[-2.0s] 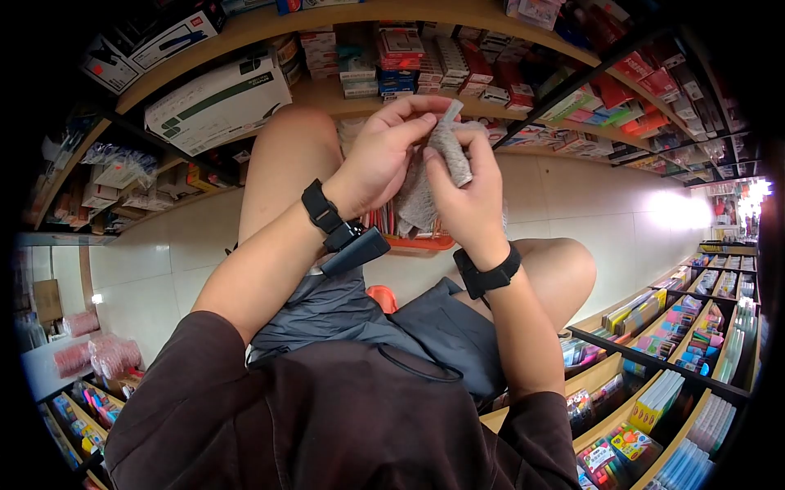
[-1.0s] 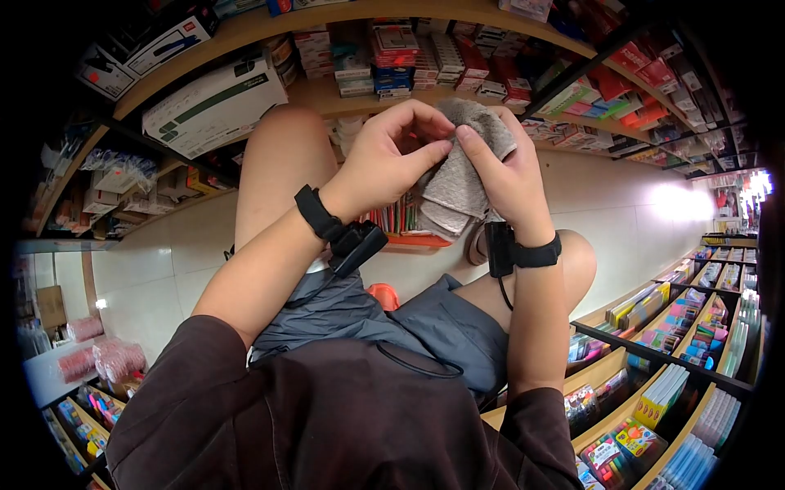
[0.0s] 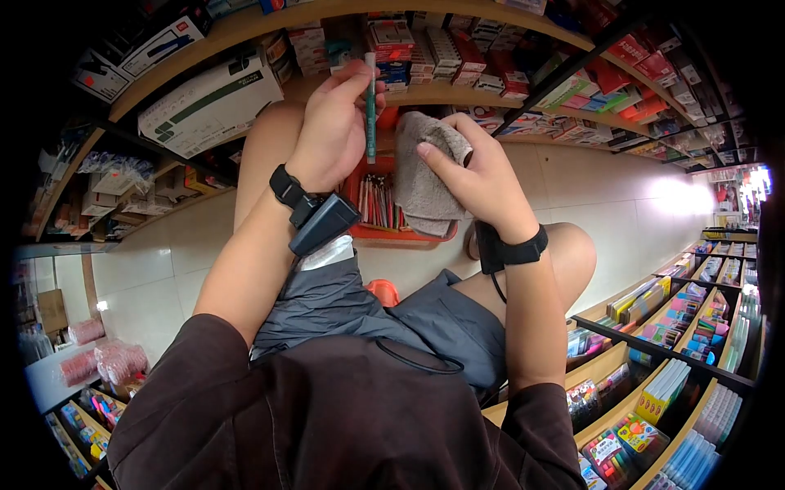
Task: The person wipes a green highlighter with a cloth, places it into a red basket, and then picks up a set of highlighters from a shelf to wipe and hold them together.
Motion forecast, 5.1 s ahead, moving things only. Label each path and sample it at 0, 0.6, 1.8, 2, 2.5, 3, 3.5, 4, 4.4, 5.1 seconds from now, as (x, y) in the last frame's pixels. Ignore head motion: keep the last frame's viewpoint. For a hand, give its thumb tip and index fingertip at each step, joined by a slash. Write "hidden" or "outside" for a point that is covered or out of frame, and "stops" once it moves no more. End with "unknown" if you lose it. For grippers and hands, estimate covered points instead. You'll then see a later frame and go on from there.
teal-green highlighter with clear cap: (370, 110) (382, 91) (384, 80) (388, 82) (389, 84) (392, 85) (401, 75) (399, 73) (407, 75) (383, 73)
gray-brown cloth: (428, 171) (399, 171) (421, 160) (422, 162) (428, 157) (428, 158) (416, 170) (414, 168) (410, 179) (425, 151)
left hand: (365, 68)/(371, 64) (365, 67)/(380, 54) (413, 88)/(405, 80) (415, 91)/(409, 77) (420, 103)/(413, 62) (419, 100)/(412, 76) (419, 105)/(418, 59) (413, 99)/(404, 73) (412, 97)/(416, 69) (384, 73)/(396, 67)
right hand: (423, 149)/(434, 135) (406, 139)/(408, 127) (428, 133)/(440, 123) (436, 130)/(445, 123) (453, 117)/(451, 112) (448, 121)/(453, 120) (430, 133)/(430, 123) (427, 131)/(429, 129) (422, 136)/(417, 134) (442, 125)/(443, 120)

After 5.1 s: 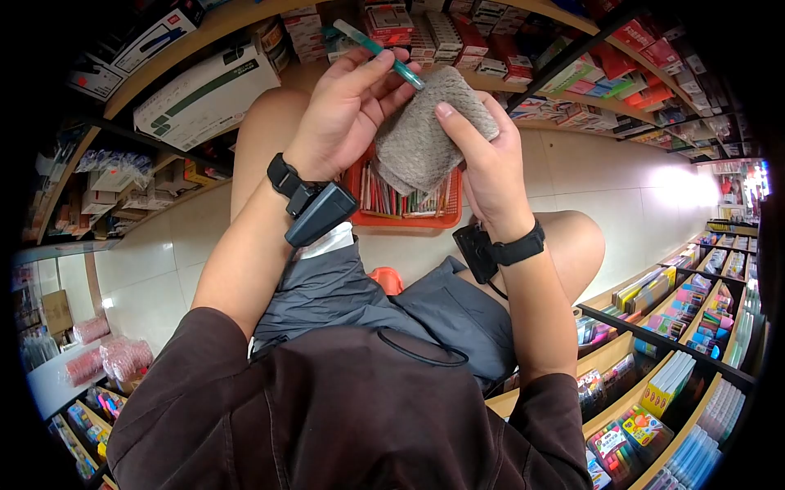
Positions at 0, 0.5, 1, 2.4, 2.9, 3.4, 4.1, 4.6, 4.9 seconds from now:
teal-green highlighter with clear cap: (380, 54) (379, 54) (378, 51) (448, 98) (451, 113) (445, 91) (443, 81) (453, 88) (457, 86)
gray-brown cloth: (426, 132) (425, 140) (422, 147) (459, 137) (467, 137) (457, 135) (451, 129) (461, 135) (463, 138)
left hand: (381, 54)/(393, 47) (404, 67)/(395, 49) (406, 63)/(385, 50) (439, 117)/(447, 101) (440, 130)/(449, 115) (434, 114)/(445, 97) (424, 102)/(436, 81) (433, 115)/(449, 98) (439, 117)/(451, 106)
right hand: (443, 105)/(444, 100) (444, 107)/(446, 105) (427, 122)/(438, 124) (455, 107)/(469, 108) (469, 99)/(482, 101) (442, 118)/(456, 110) (433, 126)/(448, 113) (449, 115)/(462, 105) (453, 112)/(467, 106)

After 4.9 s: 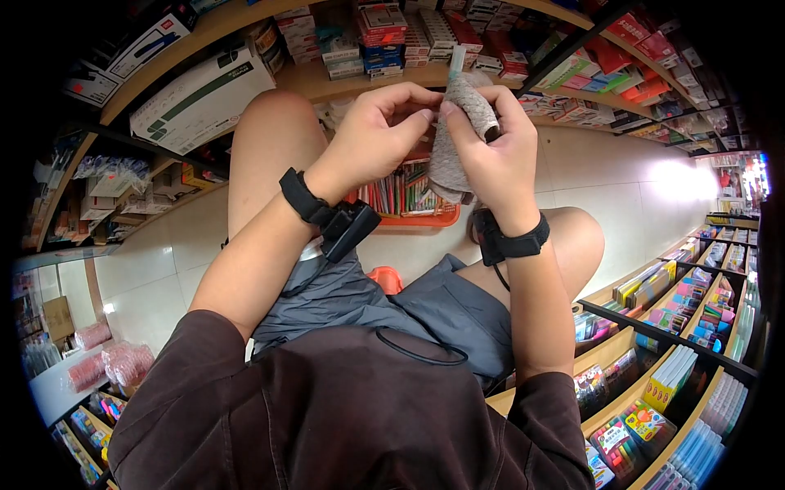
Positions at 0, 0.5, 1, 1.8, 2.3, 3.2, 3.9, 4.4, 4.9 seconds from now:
teal-green highlighter with clear cap: (450, 83) (452, 107) (453, 131) (437, 103) (423, 78) (456, 80) (439, 85) hidden hidden
gray-brown cloth: (457, 135) (465, 136) (476, 133) (449, 139) (433, 137) (458, 137) (446, 140) (460, 137) (454, 135)
left hand: (433, 114)/(445, 103) (440, 130)/(449, 113) (449, 144)/(456, 123) (428, 115)/(436, 102) (413, 92)/(418, 76) (433, 111)/(445, 114) (423, 100)/(433, 75) (445, 125)/(456, 101) (439, 118)/(449, 94)
right hand: (447, 109)/(461, 103) (457, 102)/(469, 100) (478, 91)/(488, 93) (438, 114)/(450, 107) (418, 131)/(432, 118) (452, 104)/(467, 98) (434, 119)/(449, 104) (457, 99)/(470, 94) (446, 104)/(462, 94)

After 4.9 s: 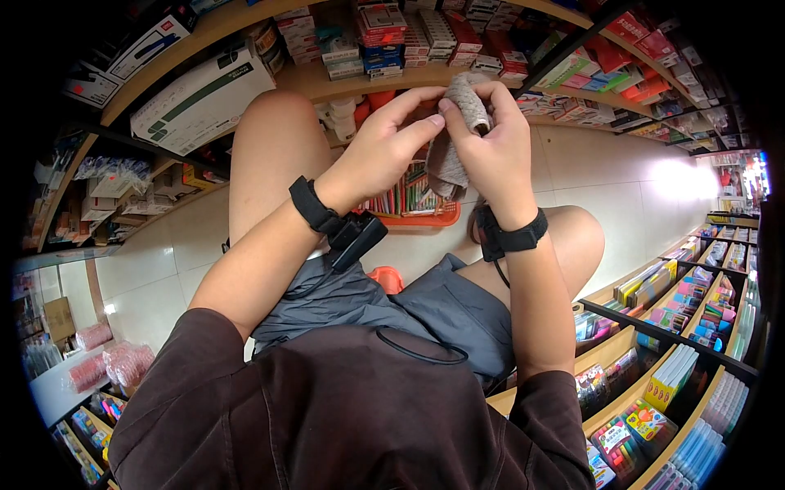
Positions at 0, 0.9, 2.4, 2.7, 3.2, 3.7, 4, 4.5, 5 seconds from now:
teal-green highlighter with clear cap: hidden (422, 87) (451, 82) (453, 83) (454, 82) (455, 81) (437, 85) (416, 95) (416, 146)
gray-brown cloth: (454, 135) (430, 138) (452, 140) (452, 141) (455, 138) (452, 141) (444, 147) (435, 150) (452, 126)
left hand: (438, 118)/(449, 93) (401, 82)/(412, 64) (436, 113)/(445, 90) (438, 113)/(447, 95) (443, 115)/(454, 103) (427, 103)/(448, 96) (422, 97)/(432, 84) (408, 82)/(413, 78) (434, 111)/(440, 104)
right hand: (445, 104)/(461, 94) (422, 136)/(430, 120) (446, 120)/(457, 105) (444, 115)/(456, 102) (448, 103)/(464, 98) (442, 109)/(458, 102) (433, 123)/(446, 110) (421, 135)/(433, 120) (445, 106)/(460, 97)

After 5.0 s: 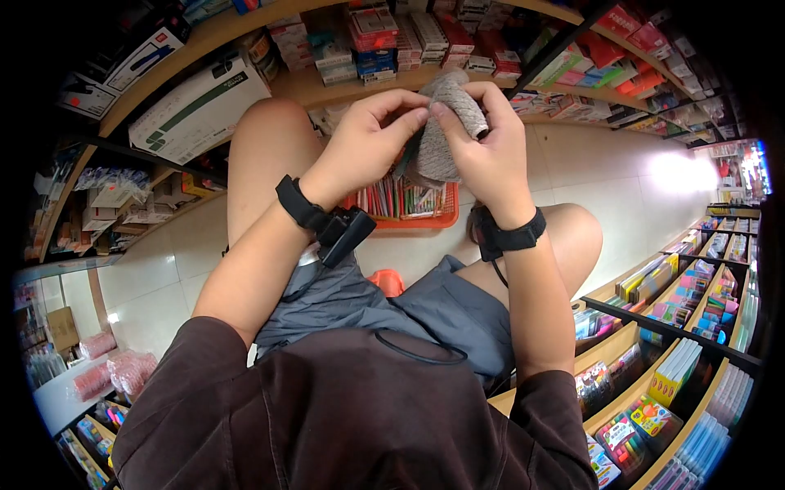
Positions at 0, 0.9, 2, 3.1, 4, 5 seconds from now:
teal-green highlighter with clear cap: (408, 149) (385, 94) (365, 94) (269, 16) outside outside
gray-brown cloth: (443, 129) (427, 155) (429, 174) outside stops
left hand: (425, 114)/(431, 107) (362, 71)/(376, 63) (363, 98)/(376, 101) (262, 19)/(283, 20) outside (254, 5)/outside
right hand: (436, 109)/(450, 99) (426, 126)/(422, 105) (430, 147)/(432, 126) outside outside outside

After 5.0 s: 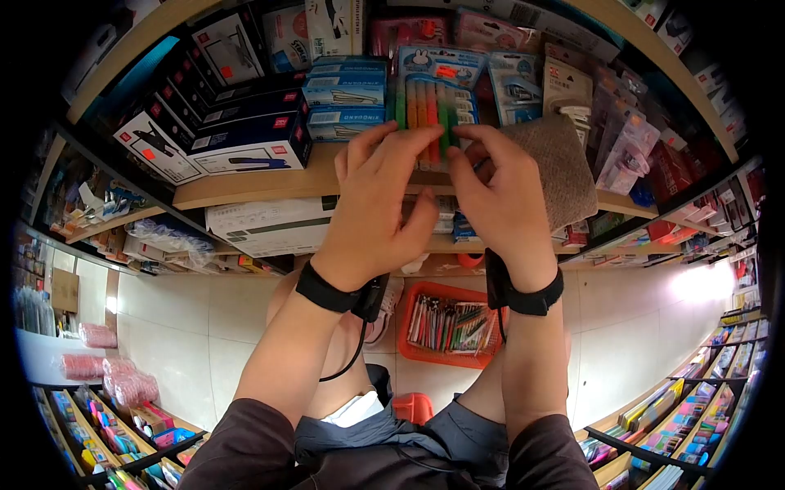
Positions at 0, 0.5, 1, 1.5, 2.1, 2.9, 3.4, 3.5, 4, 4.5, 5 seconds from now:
teal-green highlighter with clear cap: (453, 121) (453, 121) (457, 129) (456, 129) (429, 125) (421, 116) (432, 121) (433, 120) (428, 123) (431, 129) (433, 132)
set of green and orange highlighters: (423, 118) (423, 118) (426, 127) (426, 129) (428, 133) (429, 123) (429, 125) stops
left hand: (420, 197)/(437, 133) (423, 195)/(444, 126) (404, 149)/(395, 117) (402, 147)/(392, 113) (402, 146)/(396, 119) (415, 151)/(420, 126) (418, 160)/(423, 124) (419, 169)/(428, 129) (421, 172)/(432, 129) (419, 179)/(428, 125) (415, 180)/(424, 128)
right hand: (457, 155)/(458, 136) (458, 155)/(463, 132) (440, 140)/(458, 117) (443, 144)/(450, 125) (439, 147)/(451, 126) (441, 141)/(443, 120) (447, 148)/(457, 119) (446, 147)/(454, 121) (448, 145)/(453, 122) (450, 139)/(447, 116) (451, 141)/(449, 115)

